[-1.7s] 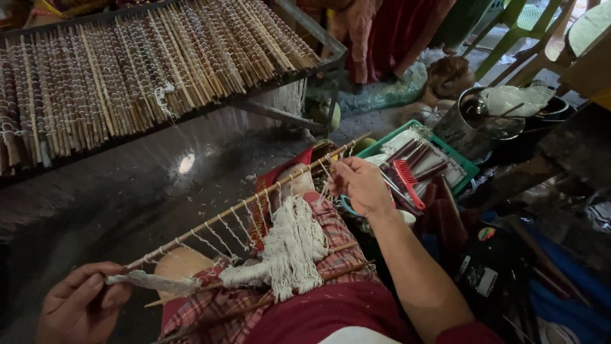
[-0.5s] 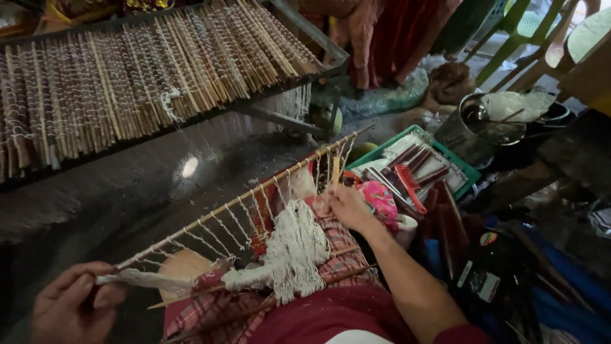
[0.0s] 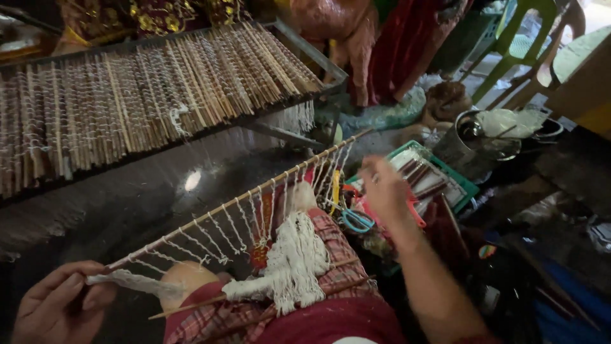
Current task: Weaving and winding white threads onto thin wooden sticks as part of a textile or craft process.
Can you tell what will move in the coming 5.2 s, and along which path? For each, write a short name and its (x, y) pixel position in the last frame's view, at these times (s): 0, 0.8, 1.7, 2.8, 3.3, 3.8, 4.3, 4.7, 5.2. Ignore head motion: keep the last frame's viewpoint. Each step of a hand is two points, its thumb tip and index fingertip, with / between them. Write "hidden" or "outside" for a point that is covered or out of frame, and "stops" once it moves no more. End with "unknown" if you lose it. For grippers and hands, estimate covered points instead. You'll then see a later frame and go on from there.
wooden stick with spaced white threads: (239, 199) (255, 202) (292, 164) hidden hidden hidden (310, 53) (307, 61) (315, 76)
small bunch of white threads: (134, 281) (134, 269) (165, 206) (227, 225) (233, 226) (232, 230) (235, 233) stops
left hand: (77, 276)/(97, 267) (122, 243)/(118, 245) (146, 192)/(154, 194) (223, 224)/(227, 229) (225, 223)/(228, 229) (226, 226)/(230, 233) (229, 232)/(232, 237) stops
right hand: (362, 172)/(364, 163) (377, 166)/(359, 163) (411, 162)/(380, 141) outside outside outside (334, 69)/(332, 71) (332, 78)/(332, 81) (330, 94)/(335, 92)

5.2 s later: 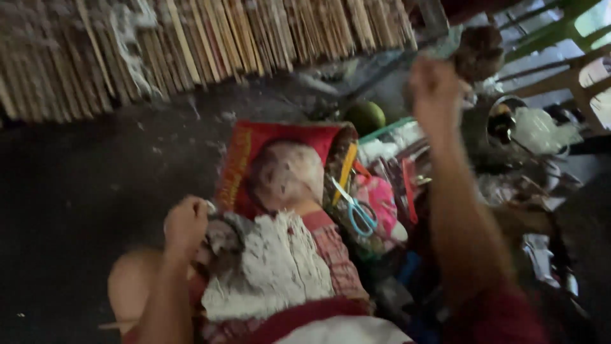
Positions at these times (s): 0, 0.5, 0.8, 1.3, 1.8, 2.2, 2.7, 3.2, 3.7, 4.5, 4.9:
long brown wooden stick: hidden hidden hidden hidden hidden hidden (474, 292) outside outside (335, 343) outside
small bunch of white threads: (209, 206) (207, 216) (210, 214) (214, 215) (214, 221) (205, 216) (215, 288) outside outside outside outside
left hand: (201, 204)/(200, 207) (202, 213)/(202, 215) (206, 212)/(205, 216) (208, 213)/(210, 216) (208, 220)/(211, 223) (196, 209)/(198, 208) (184, 301)/(188, 306) outside outside outside outside
right hand: (416, 69)/(422, 63) (339, 157)/(339, 151) (331, 161)/(332, 153) (334, 156)/(338, 148) (336, 154)/(338, 152) (439, 170)/(427, 171) (525, 281)/(525, 282) outside outside outside/(331, 339) outside

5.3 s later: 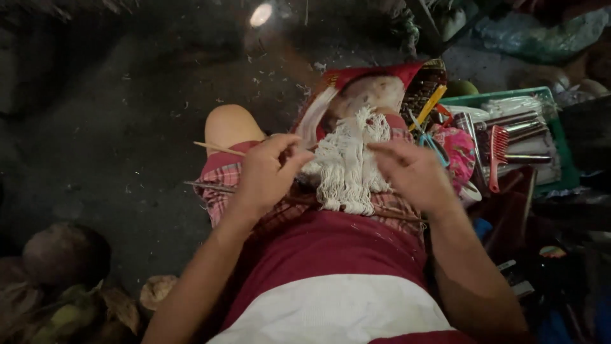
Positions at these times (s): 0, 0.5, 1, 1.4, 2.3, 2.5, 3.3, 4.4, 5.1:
long brown wooden stick: (344, 107) (324, 123) (293, 44) (293, 45) (304, 58) (326, 63) (445, 19) (287, 183) (229, 161)
dark stick with white thread bundle: (301, 201) (280, 170) (247, 147) (239, 144) (247, 152) (263, 155) (334, 56) (277, 221) (277, 221)
small bunch of white threads: (317, 115) (358, 122) (330, 118) (333, 114) (339, 119) (356, 129) (407, 31) (318, 187) (308, 176)
small tuft of white threads: hidden hidden hidden hidden (245, 164) (201, 152) (103, 186) (168, 156) (207, 166)
left hand: (312, 152)/(302, 141) (295, 179)/(289, 180) (282, 178)/(271, 169) (287, 156)/(268, 126) (229, 140)/(183, 112) (145, 123)/(80, 103) (27, 202)/(37, 197) (115, 149)/(132, 147) (296, 192)/(292, 183)
right hand: (377, 163)/(371, 150) (390, 181)/(389, 175) (388, 170)/(386, 177) (382, 167)/(381, 171) (391, 175)/(386, 167) (411, 183)/(407, 172) (437, 114)/(436, 111) (362, 216)/(357, 203) (345, 197)/(336, 186)

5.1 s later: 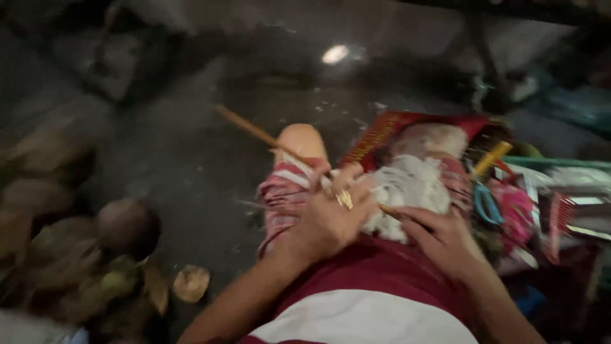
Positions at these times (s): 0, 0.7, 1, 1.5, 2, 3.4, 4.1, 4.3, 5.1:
blue-handled scissors: (483, 198) (483, 198) (483, 198) (483, 198) (483, 198) (483, 198) (482, 189) (509, 197) (454, 224)
long brown wooden stick: (310, 168) (331, 142) (367, 64) (333, 101) outside (328, 250) (362, 241) stops
small bunch of white threads: (373, 196) (373, 172) (396, 137) (404, 139) (467, 62) (352, 220) (373, 222) (369, 222) (372, 231)
left hand: (370, 204)/(365, 196) (368, 157)/(368, 155) (366, 173)/(374, 170) (407, 151)/(410, 125) (381, 166)/(385, 172) (376, 133)/(371, 142) (410, 179)/(406, 185) (408, 175)/(403, 188) (423, 207)/(415, 223)
right hand: (405, 222)/(397, 210) (416, 189)/(404, 174) (480, 146)/(473, 127) (463, 160)/(457, 138) (543, 88)/(535, 65) (395, 255)/(396, 250) (480, 202)/(492, 181) (496, 208)/(505, 191) (423, 248)/(440, 197)

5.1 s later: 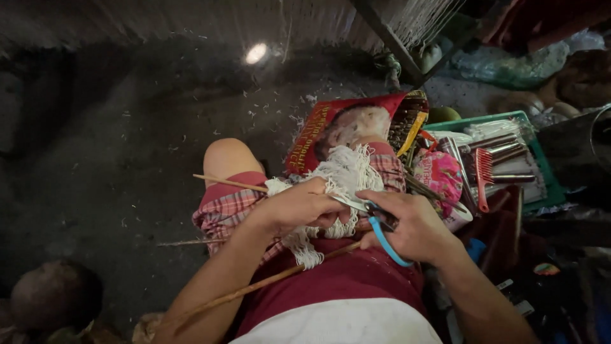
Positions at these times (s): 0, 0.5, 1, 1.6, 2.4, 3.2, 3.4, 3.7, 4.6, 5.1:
blue-handled scissors: (374, 222) (368, 222) (365, 223) (368, 221) (436, 168) (419, 170) stops
long brown wooden stick: (267, 281) (267, 281) (267, 281) (267, 281) (326, 256) (336, 253) (335, 267) (220, 288) (237, 191) (293, 178)
small bunch of white threads: (302, 247) (303, 248) (302, 250) (304, 249) (323, 245) (313, 248) (305, 254) (271, 243) (294, 166) (313, 164)
left hand: (346, 209)/(341, 227) (345, 219)/(337, 236) (349, 224)/(338, 238) (340, 223)/(331, 239) (337, 259)/(317, 257) (323, 257)/(303, 251) (312, 264)/(301, 266) (287, 251)/(280, 257) (291, 161)/(276, 171) (308, 163)/(294, 170)
right hand: (356, 248)/(361, 195) (351, 258)/(356, 203) (349, 264)/(349, 205) (348, 256)/(354, 209) (429, 176)/(441, 169) (395, 191)/(391, 177) (368, 237)/(364, 231) (365, 242)/(359, 241) (379, 129)/(381, 126) (328, 159)/(321, 153)

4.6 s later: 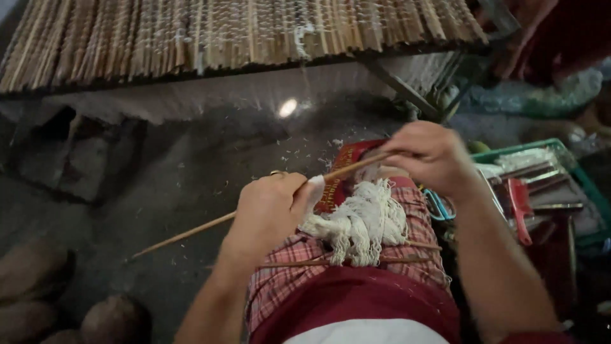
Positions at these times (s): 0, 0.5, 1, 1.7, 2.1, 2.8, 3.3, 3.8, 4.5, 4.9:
long brown wooden stick: (267, 202) (301, 196) (299, 191) (293, 195) (290, 195) (289, 197) (282, 196) (286, 199) (283, 186) (258, 151)
small bunch of white threads: (314, 191) (330, 190) (329, 189) (329, 189) (327, 187) (333, 186) (327, 188) (330, 192) (324, 189) (295, 173)
left hand: (311, 187)/(300, 197) (325, 189)/(315, 196) (326, 182)/(306, 196) (330, 181)/(304, 205) (325, 180)/(302, 204) (323, 181)/(301, 202) (315, 183)/(299, 198) (320, 185)/(310, 195) (314, 182)/(304, 181) (286, 141)/(287, 134)
right hand: (383, 158)/(384, 156) (343, 186)/(336, 180) (348, 181)/(342, 183) (360, 171)/(353, 174) (337, 193)/(340, 192) (345, 180)/(343, 182) (360, 170)/(356, 176) (367, 169)/(364, 172) (399, 168)/(397, 171) (374, 181)/(372, 190)

